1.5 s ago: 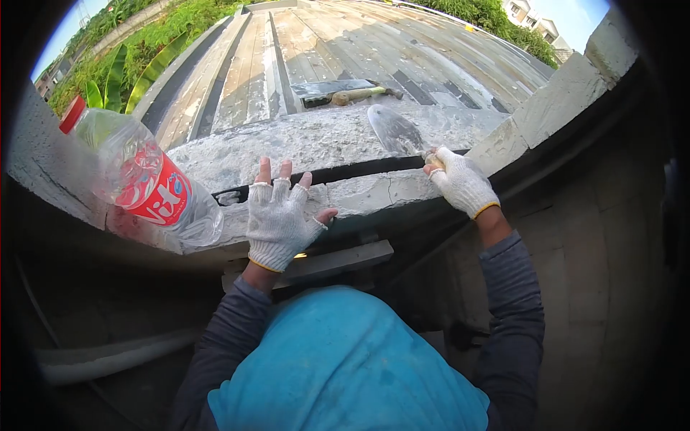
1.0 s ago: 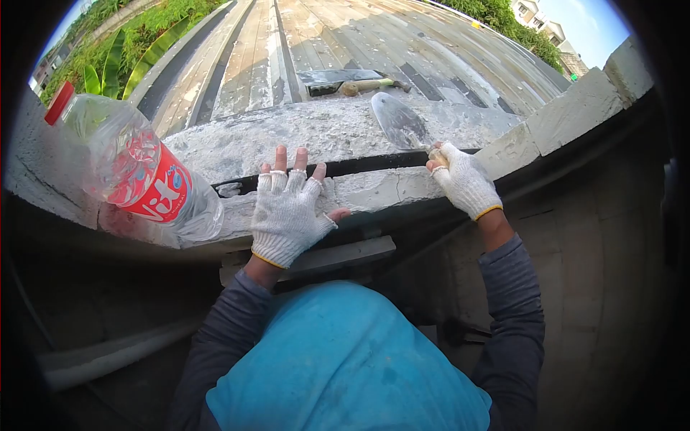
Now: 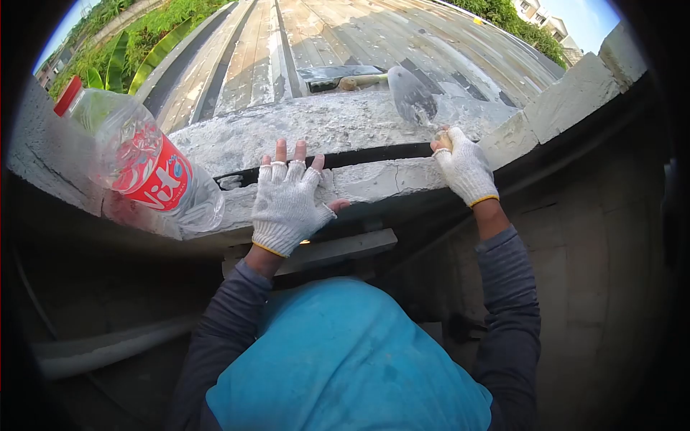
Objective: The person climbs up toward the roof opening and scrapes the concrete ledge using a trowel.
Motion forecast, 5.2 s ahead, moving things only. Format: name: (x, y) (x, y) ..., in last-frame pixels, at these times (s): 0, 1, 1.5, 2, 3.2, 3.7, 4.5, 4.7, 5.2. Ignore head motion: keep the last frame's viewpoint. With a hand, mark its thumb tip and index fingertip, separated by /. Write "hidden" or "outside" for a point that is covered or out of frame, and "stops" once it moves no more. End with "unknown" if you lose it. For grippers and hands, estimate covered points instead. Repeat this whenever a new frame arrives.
metal trowel with wooden handle: (418, 106) (351, 120) (364, 120) (361, 118) (334, 73) (304, 99) (316, 84) (306, 121) (313, 128)
right hand: (436, 141)/(445, 133) (386, 137)/(391, 120) (397, 147)/(404, 134) (395, 151)/(403, 129) (355, 95)/(363, 84) (341, 117)/(344, 100) (352, 113)/(354, 93) (351, 128)/(351, 109) (363, 142)/(361, 120)

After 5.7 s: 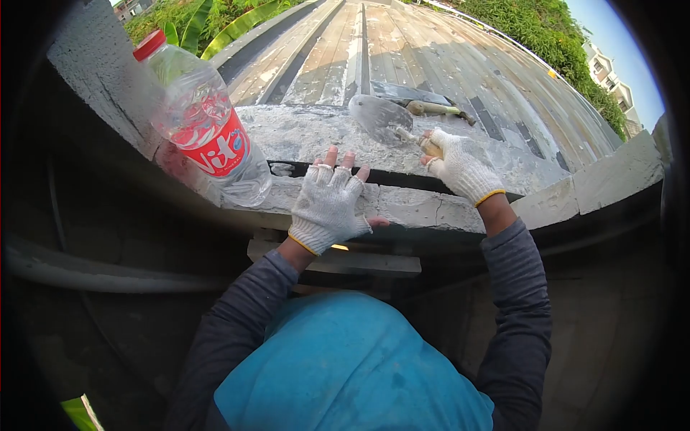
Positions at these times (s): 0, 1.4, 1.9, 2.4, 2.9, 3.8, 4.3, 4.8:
metal trowel with wooden handle: (392, 126) (482, 119) (471, 116) (468, 128) (463, 158) (479, 113) (470, 107) (399, 119)
left hand: (382, 221)/(363, 166) (382, 221)/(360, 186) (376, 219)/(353, 186) (375, 205)/(350, 183) (374, 212)/(348, 187) (375, 213)/(351, 177) (374, 210)/(349, 181) (374, 209)/(346, 185)
right hand: (424, 154)/(432, 140) (457, 159)/(461, 158) (452, 151)/(453, 159) (446, 149)/(450, 151) (447, 152)/(450, 151) (450, 151)/(462, 150) (446, 156)/(457, 145) (432, 149)/(433, 129)

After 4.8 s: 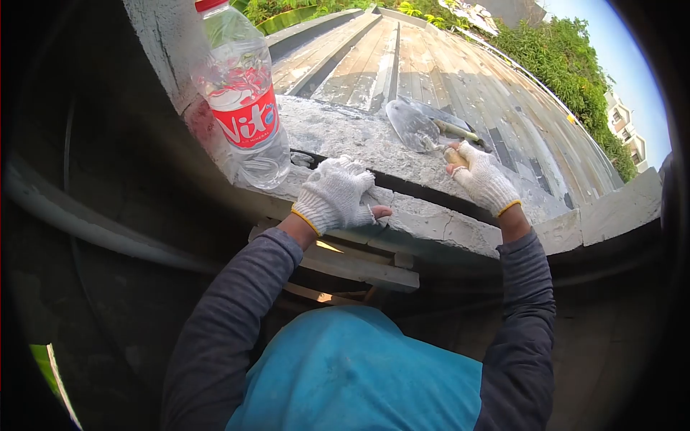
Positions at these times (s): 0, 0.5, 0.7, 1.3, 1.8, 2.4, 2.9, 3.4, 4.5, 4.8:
metal trowel with wooden handle: (423, 131) (414, 131) (422, 127) (408, 131) (401, 146) (392, 143) (363, 134) (378, 142) (422, 115) (399, 144)
left hand: (387, 212)/(363, 185) (386, 214)/(364, 183) (387, 215)/(364, 182) (385, 210)/(368, 175) (386, 212)/(371, 172) (383, 223)/(357, 198) stops
right hand: (450, 164)/(453, 147) (443, 164)/(446, 144) (443, 164)/(445, 143) (438, 160)/(440, 139) (439, 176)/(437, 152) (429, 171)/(431, 149) (410, 145)/(408, 132) (422, 164)/(420, 140) (453, 157)/(459, 131) (440, 173)/(443, 146)

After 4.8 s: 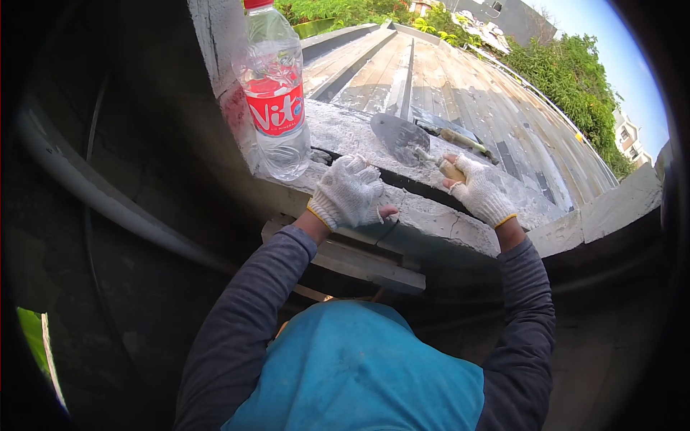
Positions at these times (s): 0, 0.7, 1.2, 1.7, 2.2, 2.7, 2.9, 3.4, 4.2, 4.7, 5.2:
metal trowel with wooden handle: (411, 147) (488, 137) (484, 136) (481, 135) (477, 133) (488, 137) (505, 143) (507, 144) (510, 148) (514, 151) (523, 159)
left hand: (393, 211)/(370, 191) (390, 180)/(374, 172) (390, 180)/(368, 176) stops
right hand: (448, 174)/(451, 150) (471, 188)/(488, 178) (471, 189)/(481, 179) (471, 189)/(481, 176) (463, 186)/(474, 176) (465, 186)/(474, 182) (475, 185)/(481, 181) (477, 186)/(481, 182) (480, 188)/(484, 182) (482, 189)/(488, 183) (485, 191)/(493, 186)

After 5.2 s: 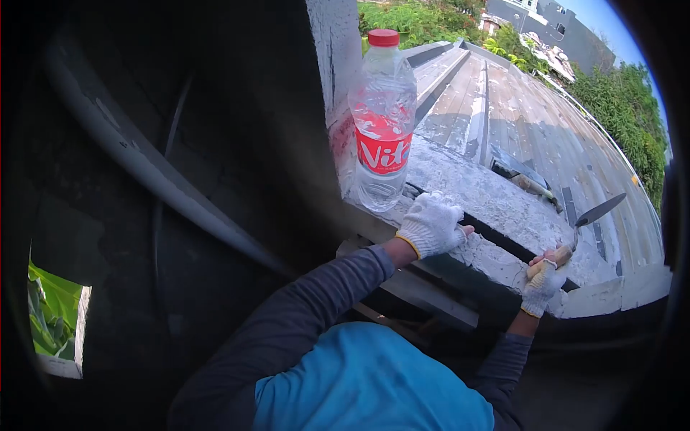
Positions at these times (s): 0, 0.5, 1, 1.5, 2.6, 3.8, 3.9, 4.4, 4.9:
metal trowel with wooden handle: (586, 220) (584, 216) (583, 217) (581, 215) (582, 219) (554, 253) (558, 247) (542, 216) (545, 191)
left hand: (468, 230)/(452, 220) (472, 231)/(452, 223) (473, 230)/(454, 220) (472, 226)/(456, 217) (251, 279)/(251, 270) (464, 219)/(457, 213) (465, 220)/(459, 214) stops
right hand: (549, 246)/(556, 241) (544, 245)/(554, 244) (548, 245)/(557, 246) (546, 244)/(554, 244) (548, 246)/(551, 248) (542, 260)/(542, 258) (542, 262)/(541, 260) (528, 232)/(525, 231) (519, 216)/(515, 215)

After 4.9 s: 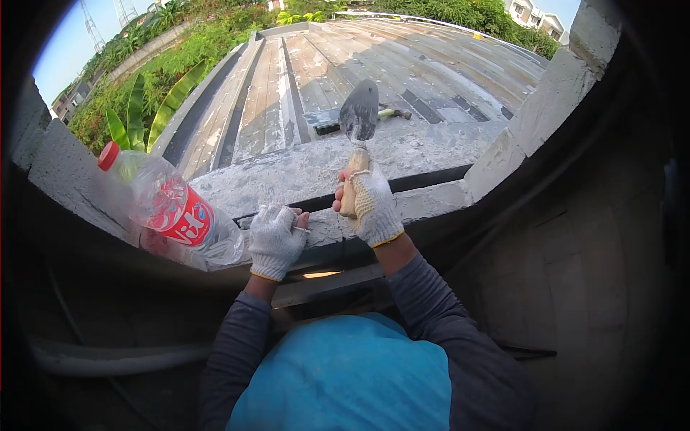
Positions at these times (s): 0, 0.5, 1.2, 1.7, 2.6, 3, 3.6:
metal trowel with wooden handle: (359, 126) (377, 144) (384, 148) (376, 126) (413, 134) (413, 131) (398, 130)
right hand: (349, 167)/(347, 168) (364, 161)/(359, 166) (368, 166)/(364, 170) (369, 146)/(367, 147) (382, 129)/(385, 132) (385, 128)/(386, 132) (379, 132)/(379, 133)

